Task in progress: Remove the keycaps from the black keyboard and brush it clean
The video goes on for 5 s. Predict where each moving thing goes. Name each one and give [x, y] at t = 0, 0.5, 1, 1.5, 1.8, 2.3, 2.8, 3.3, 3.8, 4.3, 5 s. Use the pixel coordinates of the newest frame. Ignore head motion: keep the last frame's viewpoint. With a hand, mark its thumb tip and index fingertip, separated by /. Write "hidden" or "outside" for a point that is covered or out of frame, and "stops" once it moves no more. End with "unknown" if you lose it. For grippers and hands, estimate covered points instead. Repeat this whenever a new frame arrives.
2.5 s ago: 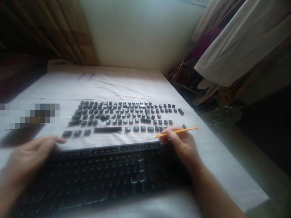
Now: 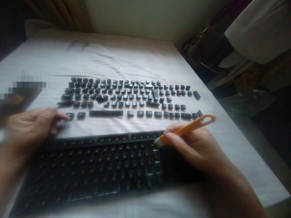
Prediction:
small orange-handled brush: [183, 131] [197, 123] [187, 123] [181, 128] [187, 125] [182, 128] [183, 128] [186, 128] [197, 122] [185, 128] [189, 129]
black keyboard: [118, 165] [118, 165] [118, 165] [118, 165] [118, 165] [118, 165] [118, 165] [118, 165] [116, 167] [122, 167] [122, 170]
right hand: [168, 134]/[165, 140] [177, 123]/[174, 125] [174, 125]/[169, 124] [169, 130]/[164, 131] [174, 127]/[169, 126] [169, 129]/[164, 129] [172, 129]/[167, 130] [173, 129]/[169, 128] [184, 121]/[175, 120] [176, 126]/[172, 129] [177, 128]/[172, 129]

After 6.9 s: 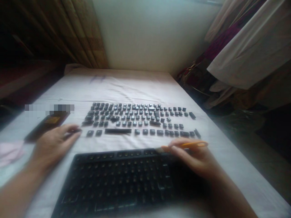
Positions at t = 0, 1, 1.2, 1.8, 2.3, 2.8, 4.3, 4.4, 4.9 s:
small orange-handled brush: [182, 147] [187, 147] [182, 148] [179, 148] [178, 148] [179, 148] [173, 150] stops
left hand: [78, 133]/[78, 129] [75, 131]/[75, 127] [68, 128]/[69, 125] [69, 129]/[70, 126] stops
right hand: [173, 146]/[169, 148] [176, 145]/[173, 147] [173, 148]/[169, 150] [171, 148]/[169, 150] [172, 149]/[168, 149] [172, 148]/[168, 149] [167, 151]/[162, 152] stops

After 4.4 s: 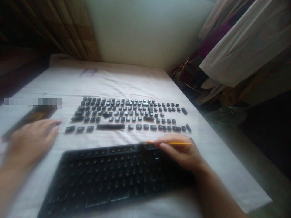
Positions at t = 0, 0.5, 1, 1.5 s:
small orange-handled brush: [166, 144] [166, 143] [160, 147] [161, 147]
right hand: [160, 144]/[156, 145] [160, 144]/[155, 145] [156, 148]/[149, 149] [157, 148]/[151, 150]

